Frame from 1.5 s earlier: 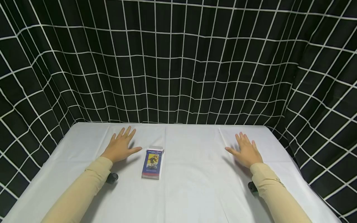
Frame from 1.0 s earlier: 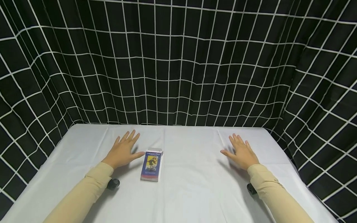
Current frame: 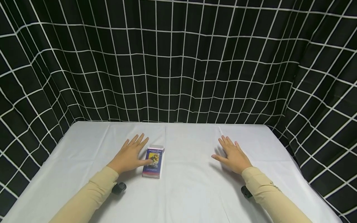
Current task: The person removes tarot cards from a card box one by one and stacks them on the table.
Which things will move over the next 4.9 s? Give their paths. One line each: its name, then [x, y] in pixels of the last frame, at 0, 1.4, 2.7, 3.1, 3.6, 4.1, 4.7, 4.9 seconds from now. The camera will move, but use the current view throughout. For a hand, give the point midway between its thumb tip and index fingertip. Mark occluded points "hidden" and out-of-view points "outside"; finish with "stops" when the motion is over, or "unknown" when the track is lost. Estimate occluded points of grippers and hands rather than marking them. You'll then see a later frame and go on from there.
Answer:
purple tarot card box: [153, 162] [155, 161] [155, 160] [155, 158] [158, 158] [159, 159] [163, 157] [164, 157]
left hand: [161, 146] [165, 153] [163, 157] [164, 156] [165, 155] [168, 155] [172, 153] [173, 153]
right hand: [220, 143] [211, 149] [205, 149] [202, 149] [200, 147] [198, 148] [195, 150] [195, 150]

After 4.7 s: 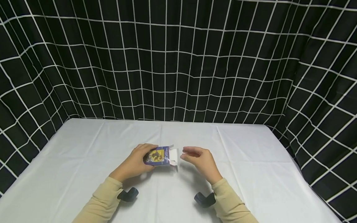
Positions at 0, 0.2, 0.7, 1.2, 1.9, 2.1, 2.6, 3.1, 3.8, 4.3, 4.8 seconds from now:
purple tarot card box: [157, 156] [157, 156] [159, 156] [162, 158] [164, 159] [163, 158] [161, 157] [160, 157] [159, 155] stops
tarot card with red and orange picture: hidden hidden hidden hidden hidden [179, 159] [180, 158] [180, 158] [186, 156] [193, 151] [197, 144]
left hand: [166, 152] [167, 152] [169, 152] [171, 153] [173, 154] [172, 154] [171, 153] [170, 152] [168, 151] stops
right hand: [190, 149] [190, 149] [187, 150] [187, 152] [187, 155] [188, 153] [191, 151] [194, 148] [205, 145] [213, 143] [216, 143]

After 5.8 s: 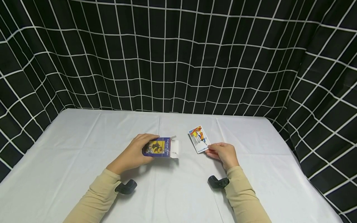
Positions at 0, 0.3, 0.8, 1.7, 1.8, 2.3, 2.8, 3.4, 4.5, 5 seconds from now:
right hand: [214, 143] [213, 145] [213, 147] [212, 150] [212, 150] [212, 151] [213, 144] [201, 139] [187, 145] [187, 146]

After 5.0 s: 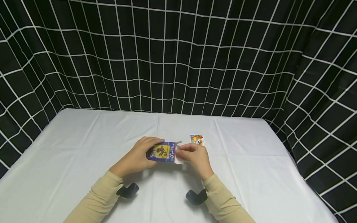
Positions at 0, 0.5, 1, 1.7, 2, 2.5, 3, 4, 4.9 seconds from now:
tarot card with blue-robed figure: hidden [177, 153] [178, 153] [179, 155] [181, 153] [183, 153] [188, 152] [198, 142] [200, 137]
right hand: [185, 146] [185, 147] [189, 145] [190, 144] [194, 142] [200, 142] [206, 142] [217, 137] [214, 142]

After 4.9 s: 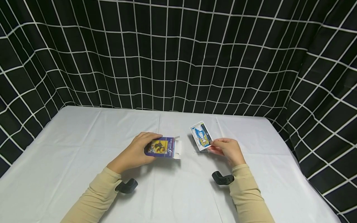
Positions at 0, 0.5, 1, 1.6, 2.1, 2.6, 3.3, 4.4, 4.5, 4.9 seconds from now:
tarot card with blue-robed figure: [201, 136] [200, 137] [199, 139] [200, 142] [200, 142] [199, 143] [199, 143] [197, 136] stops
right hand: [216, 140] [213, 142] [212, 144] [212, 147] [212, 149] [212, 149] [212, 149] [196, 139] [195, 139] [193, 139]

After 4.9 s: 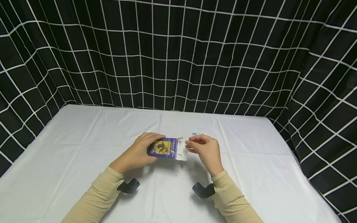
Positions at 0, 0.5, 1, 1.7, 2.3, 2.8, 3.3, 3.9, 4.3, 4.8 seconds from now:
tarot card with red and yellow juggler: hidden hidden hidden [182, 151] [184, 150] [187, 148] [196, 145] [200, 136] [201, 135] [203, 133]
right hand: [194, 138] [190, 142] [189, 143] [194, 142] [199, 140] [208, 138] [216, 136] [220, 132] [221, 133] [218, 137]

